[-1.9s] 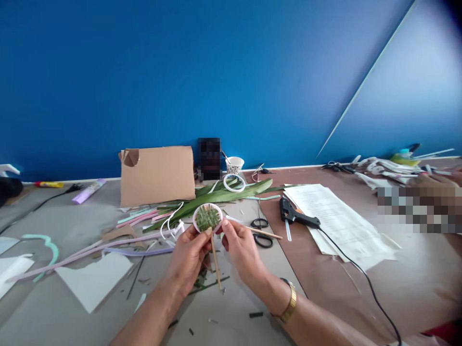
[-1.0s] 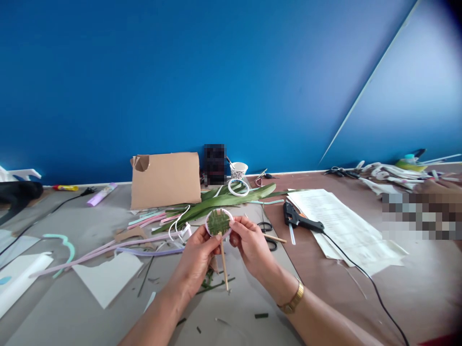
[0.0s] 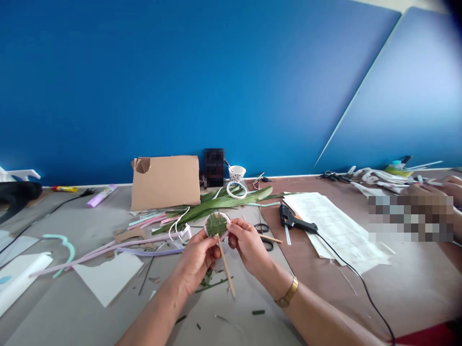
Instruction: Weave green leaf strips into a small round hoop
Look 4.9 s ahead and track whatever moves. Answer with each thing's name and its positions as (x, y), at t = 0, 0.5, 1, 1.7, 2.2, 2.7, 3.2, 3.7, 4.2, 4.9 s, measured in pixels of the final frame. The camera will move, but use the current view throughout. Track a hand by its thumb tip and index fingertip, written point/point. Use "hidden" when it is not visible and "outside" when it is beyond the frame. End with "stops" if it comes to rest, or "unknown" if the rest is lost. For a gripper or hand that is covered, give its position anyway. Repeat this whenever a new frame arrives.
round green leaf weave with pink hoop rim: (217, 226) (227, 233) (242, 241) (250, 246) (250, 248) (251, 244) (255, 240) (257, 236) (250, 237) (243, 246)
wooden stick: (226, 267) (235, 280) (246, 298) (254, 302) (252, 305) (249, 300) (253, 300) (254, 306) stops
left hand: (222, 239)/(219, 237) (231, 249)/(229, 244) (245, 258)/(241, 254) (249, 265)/(248, 258) (253, 266)/(249, 261) (254, 263)/(247, 261) (260, 266)/(249, 264) (242, 278)/(251, 267) (239, 253)/(243, 241) (230, 259)/(246, 253)
right hand: (227, 225)/(228, 229) (238, 236)/(240, 239) (254, 248)/(251, 248) (248, 265)/(254, 260) (259, 249)/(261, 256) (259, 245)/(262, 251) (261, 241)/(261, 245) (263, 236)/(268, 242) (257, 237)/(260, 243) (253, 242)/(250, 240)

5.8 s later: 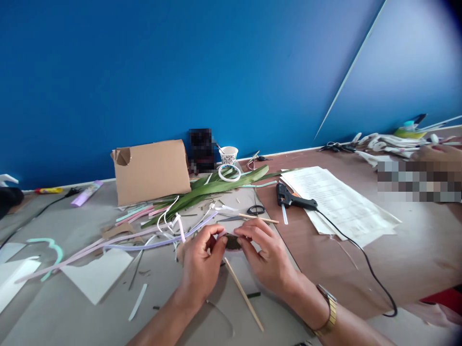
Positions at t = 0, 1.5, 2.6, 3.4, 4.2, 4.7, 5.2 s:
round green leaf weave with pink hoop rim: (231, 241) (233, 246) (234, 249) stops
left hand: (224, 238)/(224, 233) (221, 243)/(228, 239) (225, 241)/(228, 241) (223, 243)/(230, 243) (223, 242)/(228, 243) (223, 244)/(229, 247) (223, 244)/(230, 248)
right hand: (245, 238)/(234, 236) (243, 237)/(232, 238) (244, 237)/(232, 241) (245, 238)/(233, 239) (245, 241)/(233, 245) stops

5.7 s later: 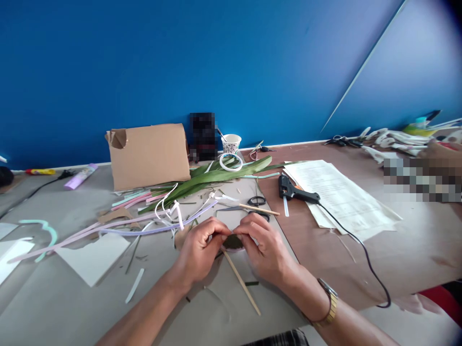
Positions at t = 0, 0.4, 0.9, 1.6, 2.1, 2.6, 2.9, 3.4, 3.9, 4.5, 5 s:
left hand: (222, 235)/(229, 240) (221, 235)/(230, 241) (223, 234)/(229, 239) (210, 221)/(212, 222) (201, 268)/(208, 275) (179, 272)/(180, 288) (168, 242)/(178, 241) (159, 216)/(165, 217) (166, 221)/(177, 226) (194, 214)/(201, 221) (198, 219)/(203, 219)
right hand: (244, 232)/(233, 237) (246, 232)/(233, 240) (244, 230)/(233, 233) (281, 210)/(262, 202) (287, 209)/(270, 200) (282, 209)/(266, 203) (287, 207)/(269, 201) (291, 205)/(271, 199) (290, 205)/(270, 200) (288, 201)/(273, 197) (266, 200)/(259, 201)

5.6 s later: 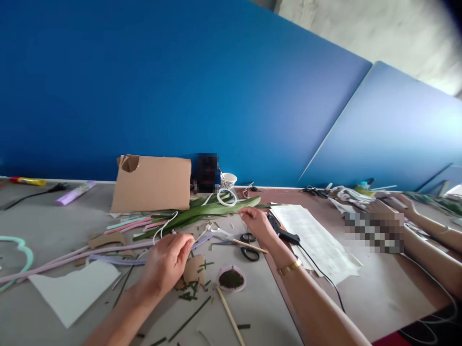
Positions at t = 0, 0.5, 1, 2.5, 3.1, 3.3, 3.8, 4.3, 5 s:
thin white tape roll: (227, 197) (225, 196) (227, 205) (221, 232) (219, 231) (219, 232) (223, 232) stops
left hand: (189, 241)/(193, 245) (191, 243)/(194, 248) (182, 231)/(185, 217) (191, 240)/(194, 246) (190, 242)/(194, 246) (188, 240)/(192, 245) (199, 234)/(193, 224) (196, 233)/(202, 235) (203, 234)/(210, 237)
right hand: (242, 215)/(239, 216) (219, 199)/(221, 194) (233, 220)/(230, 225) (226, 235)/(224, 237) (197, 237)/(194, 241) (197, 236)/(193, 241) (207, 213)/(206, 202) (211, 218)/(203, 204) (217, 214)/(208, 210)

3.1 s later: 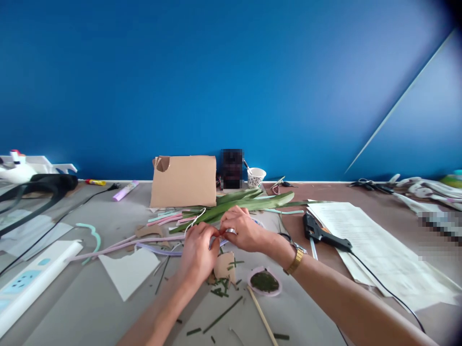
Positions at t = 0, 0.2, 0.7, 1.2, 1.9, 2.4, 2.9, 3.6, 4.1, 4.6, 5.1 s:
short piece of white tape: hidden hidden (223, 236) (231, 235) hidden hidden (245, 282) (250, 297) (251, 302) (250, 302) (248, 281)
left hand: (218, 238)/(222, 242) (215, 236)/(219, 242) (227, 232)/(220, 220) (223, 230)/(230, 232) (230, 232)/(238, 235) (250, 258)/(253, 254) (255, 288)/(255, 265) (256, 316)/(258, 270) (256, 319)/(260, 273) (254, 315)/(261, 275) (249, 286)/(253, 276)
right hand: (225, 233)/(221, 237) (224, 232)/(221, 238) (234, 209)/(232, 198) (237, 215)/(229, 200) (244, 211)/(234, 206) (262, 205)/(251, 196) (292, 280)/(278, 263) (283, 288)/(266, 265) (281, 291)/(264, 265) (280, 291)/(264, 267) (281, 290)/(265, 274)

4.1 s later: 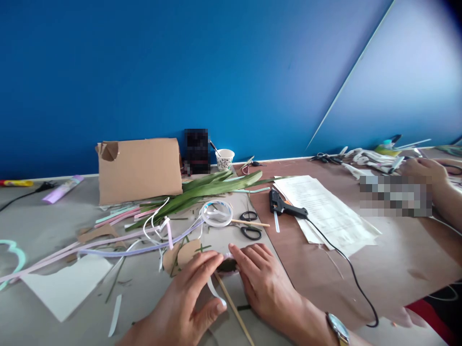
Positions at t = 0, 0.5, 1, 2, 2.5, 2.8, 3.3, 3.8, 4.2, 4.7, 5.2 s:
round green leaf weave with pink hoop rim: (227, 264) (227, 267) (224, 268) (229, 266) (228, 265) (229, 263) (229, 265) (227, 269) (228, 273) (222, 272) (220, 271)
short piece of white tape: (212, 287) (212, 288) (211, 267) (222, 261) (221, 257) (221, 251) (217, 252) (216, 257) hidden hidden hidden
left hand: (217, 303)/(221, 257) (216, 298)/(222, 259) (212, 272)/(216, 261) (211, 264)/(217, 268) (212, 263)/(217, 266) (212, 261)/(217, 262) (215, 266)/(218, 251) (214, 266)/(222, 262) (217, 270)/(226, 273) (212, 269)/(218, 273) (209, 269)/(211, 275)
right hand: (242, 270)/(227, 248) (242, 270)/(227, 250) (243, 268)/(227, 257) (243, 270)/(229, 251) (243, 266)/(229, 262) (245, 265)/(231, 259) (244, 268)/(235, 266) (245, 273)/(235, 272) (243, 272)/(224, 271) (234, 265)/(224, 253) (231, 262)/(231, 265)

